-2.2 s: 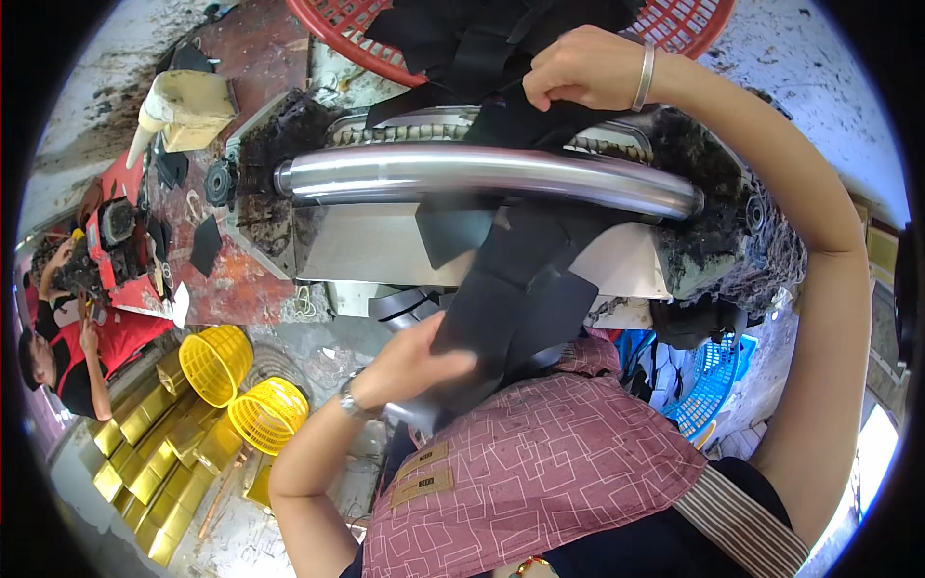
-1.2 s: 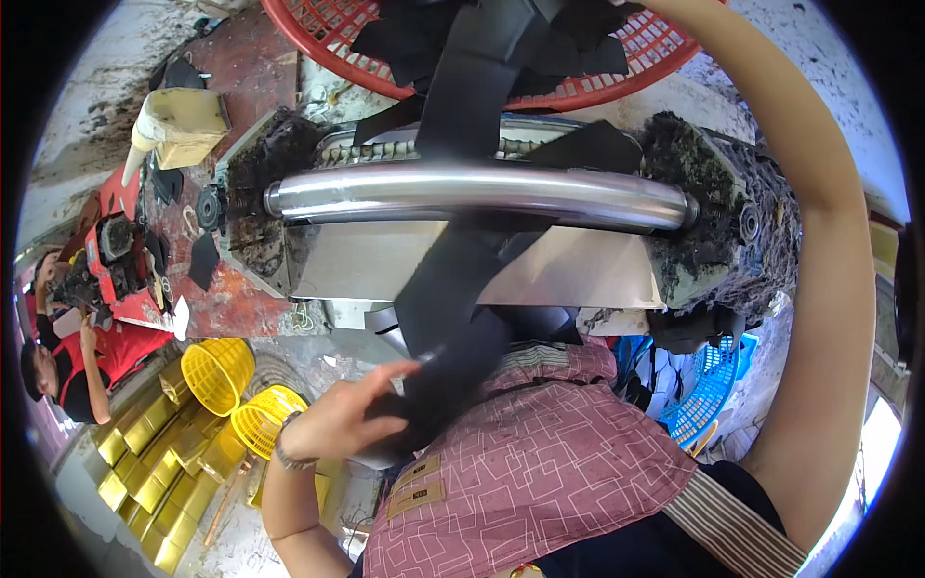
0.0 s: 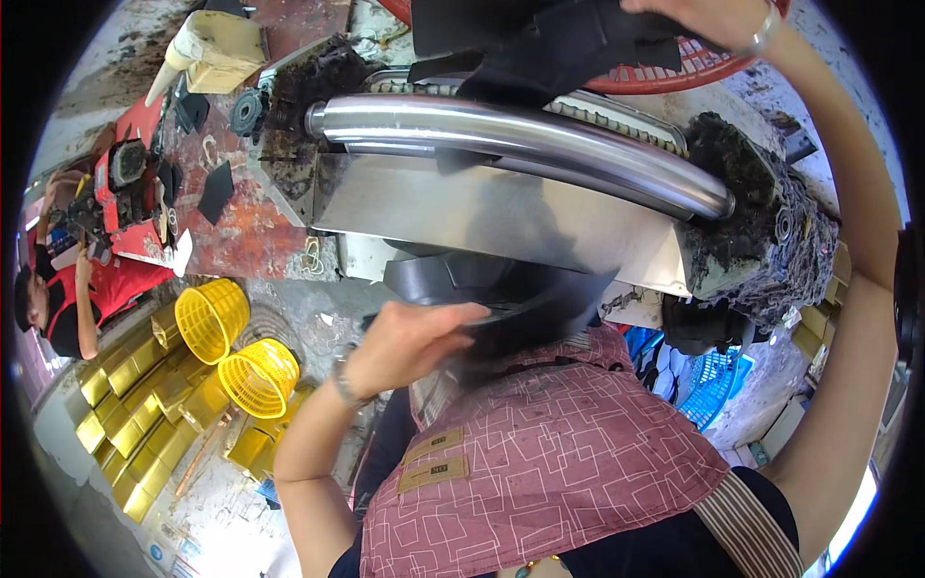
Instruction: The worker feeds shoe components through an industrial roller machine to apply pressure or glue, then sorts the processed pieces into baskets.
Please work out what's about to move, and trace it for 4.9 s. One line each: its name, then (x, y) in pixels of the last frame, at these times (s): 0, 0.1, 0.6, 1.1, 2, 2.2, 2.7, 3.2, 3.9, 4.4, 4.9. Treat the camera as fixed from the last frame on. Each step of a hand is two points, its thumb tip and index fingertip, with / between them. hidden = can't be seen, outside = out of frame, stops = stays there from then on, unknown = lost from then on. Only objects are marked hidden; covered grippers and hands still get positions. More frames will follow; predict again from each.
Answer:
stack of black leather pieces: (513, 325) (520, 322) (466, 329) (512, 308) (558, 242) (529, 225) (543, 112) (548, 5) (564, 9) (564, 9) hidden
stack of black leather pieces: hidden hidden hidden hidden hidden (512, 288) (506, 284) (506, 318) (526, 277) (522, 247) (509, 245)
left hand: (454, 345)/(467, 321) (481, 326)/(481, 296) (427, 392)/(415, 321) (478, 313)/(452, 290) (547, 237)/(550, 199) (512, 331)/(525, 311) (478, 306)/(465, 257) (448, 352)/(458, 326) (486, 343)/(483, 293) (484, 355)/(470, 320) (470, 348)/(475, 321)
right hand: (645, 8)/outside outside (549, 106)/(493, 81) (600, 112)/(599, 104) (633, 58)/(634, 38) outside (561, 1)/outside outside (538, 117)/(541, 117) (563, 112)/(567, 112) (568, 199)/(518, 154)

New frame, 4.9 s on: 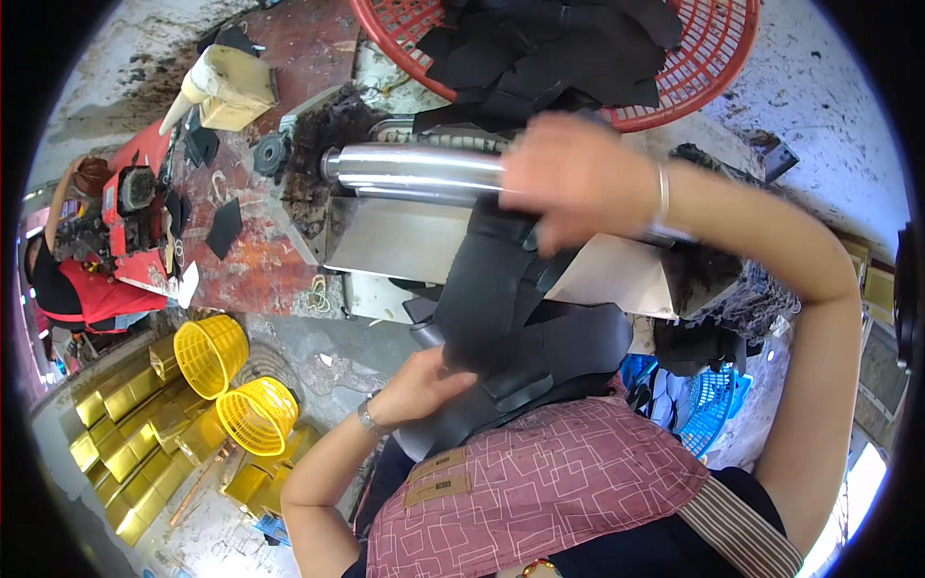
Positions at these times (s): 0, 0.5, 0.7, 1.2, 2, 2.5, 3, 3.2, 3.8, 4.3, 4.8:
stack of black leather pieces: (506, 282) (512, 247) (523, 229) (534, 217) (551, 189) (551, 149) (559, 62) (534, 23) (599, 287) (475, 270) (528, 304)
left hand: (473, 378)/(476, 353) (496, 335)/(502, 300) (457, 337)/(463, 320) (566, 145)/(551, 126) (582, 173)/(580, 162) (594, 90)/(581, 84) (565, 56)/(556, 53) outside (518, 341)/(514, 285) (402, 342)/(401, 315) (530, 309)/(527, 270)
right hand: (558, 236)/(512, 198) (502, 299)/(484, 274) (498, 302)/(483, 278) (557, 126)/(555, 104) (574, 125)/(585, 135) (567, 46)/(587, 56) (583, 2)/outside (579, 90)/(580, 89) (674, 193)/(657, 154) (534, 147)/(539, 150) (562, 85)/(574, 76)

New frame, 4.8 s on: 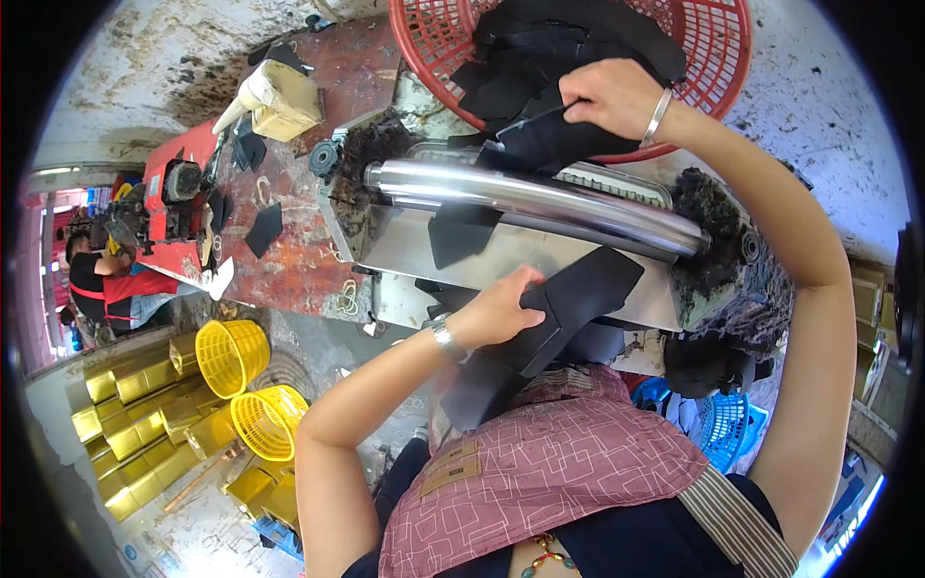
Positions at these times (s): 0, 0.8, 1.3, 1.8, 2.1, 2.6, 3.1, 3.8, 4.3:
stack of black leather pieces: (542, 318) (533, 254) (572, 116) (570, 102) (570, 102) hidden hidden hidden hidden
stack of black leather pieces: hidden (519, 329) (519, 329) (523, 338) (530, 350) (528, 345) (509, 384) (523, 323) (521, 374)
left hand: (541, 316)/(540, 281) (544, 194)/(533, 161) (443, 110)/(449, 69) (512, 358)/(512, 332) (496, 373)/(510, 354) (501, 348)/(487, 337) (472, 423)/(492, 368) (500, 323)/(493, 331) (464, 400)/(479, 359)
right hand: (570, 114)/(581, 106) (567, 175)/(546, 144) (606, 77)/(602, 61) (635, 25)/outside (619, 67)/(612, 43) (459, 205)/(456, 158) (531, 170)/(526, 141) (610, 150)/(604, 147) (607, 188)/(607, 176)

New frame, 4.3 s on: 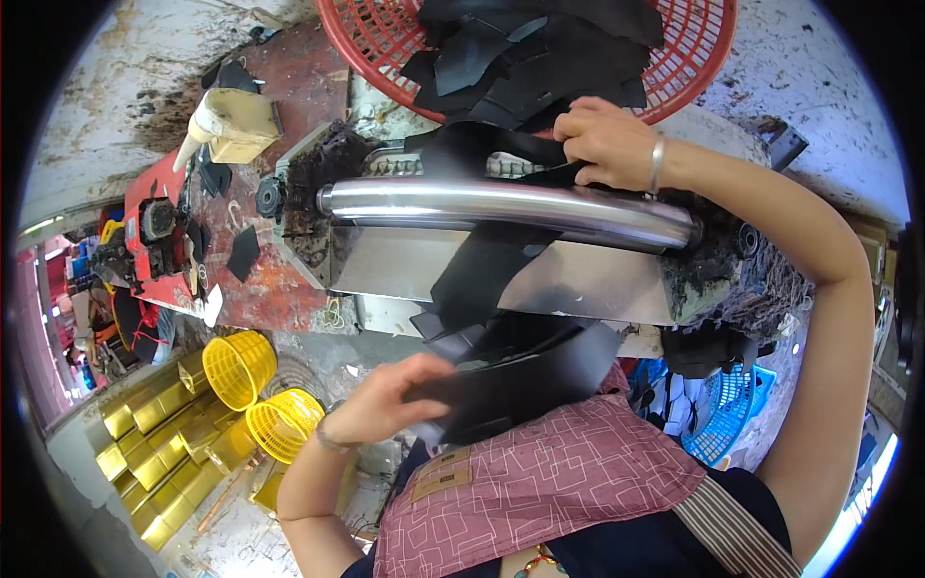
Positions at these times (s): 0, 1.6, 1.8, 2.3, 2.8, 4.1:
stack of black leather pieces: (506, 383) (510, 150) (514, 135) (532, 86) hidden hidden
stack of black leather pieces: hidden (505, 336) (500, 346) (500, 309) (530, 307) (492, 302)
left hand: (445, 423)/(456, 381) (490, 352)/(487, 328) (482, 374)/(489, 357) (470, 324)/(456, 309) (513, 317)/(510, 269) (473, 309)/(461, 304)
right hand: (581, 178)/(580, 164) (588, 155)/(589, 127) (603, 138)/(601, 114) (548, 18)/outside (584, 131)/(576, 140) outside

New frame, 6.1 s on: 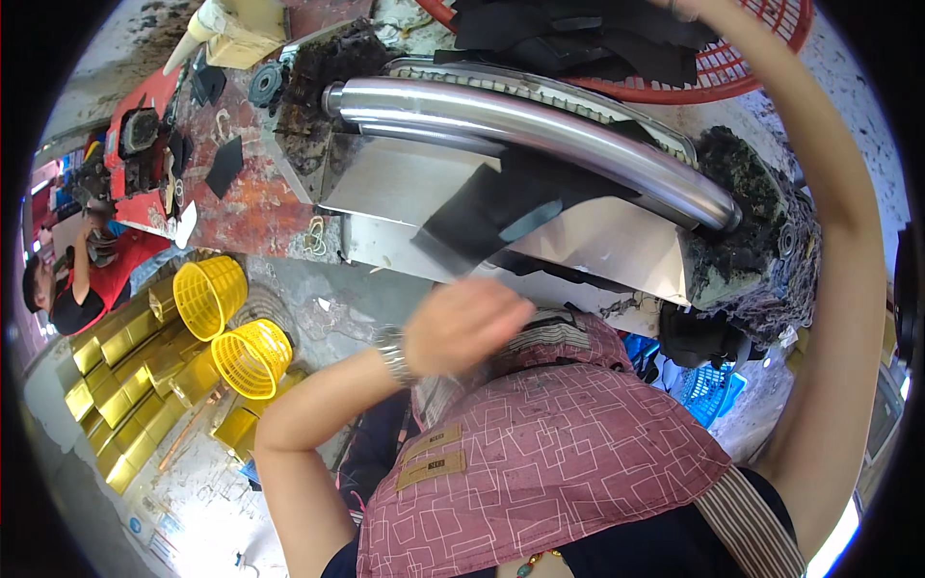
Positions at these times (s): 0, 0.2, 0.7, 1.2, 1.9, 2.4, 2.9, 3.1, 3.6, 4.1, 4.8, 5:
stack of black leather pieces: (513, 199) (497, 167) (547, 54) (584, 34) hidden hidden hidden hidden hidden hidden hidden hidden
stack of black leather pieces: (556, 270) (556, 270) (572, 291) (574, 312) (471, 323) (523, 285) (454, 357) (556, 323) (526, 194) (593, 55) outside outside
black leather piece: hidden hidden hidden hidden hidden hidden hidden hidden hidden (541, 269) (541, 208) (520, 181)
left hand: (500, 326)/(524, 306) (546, 292)/(570, 276) (553, 302)/(560, 291) (550, 313)/(568, 306) (441, 348)/(443, 298) (489, 253)/(464, 256) (412, 376)/(403, 286) (492, 326)/(503, 272) (551, 288)/(562, 272) (570, 289)/(582, 277) (484, 224)/(491, 177) (432, 186)/(420, 120)
right hand: outside (583, 109)/(574, 84) (630, 1)/outside unknown

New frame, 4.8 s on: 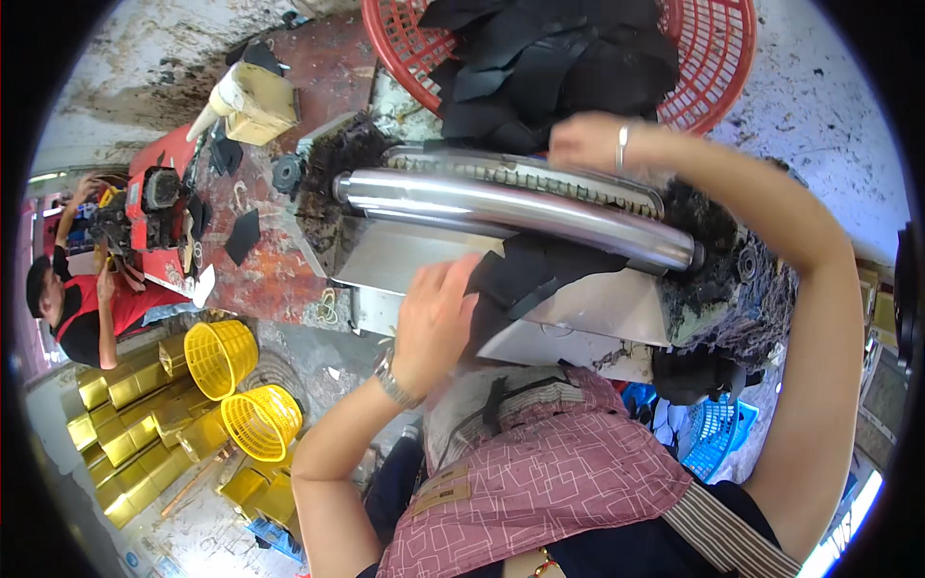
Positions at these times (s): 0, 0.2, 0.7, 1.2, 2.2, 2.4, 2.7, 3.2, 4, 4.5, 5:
red plastic basket: (559, 51) (559, 51) (559, 51) outside outside (258, 312) (283, 411) (383, 412) (367, 349) (367, 349) hidden
black leather piece: (528, 275) (509, 251) (527, 180) (556, 83) hidden hidden hidden hidden hidden hidden hidden
left hand: (471, 292)/(474, 253) (424, 263)/(411, 211) (380, 52)/(353, 59) (416, 24)/(379, 55) unknown
right hand: (557, 158)/(565, 151) (586, 203)/(590, 194) (639, 163)/(649, 154) outside unknown

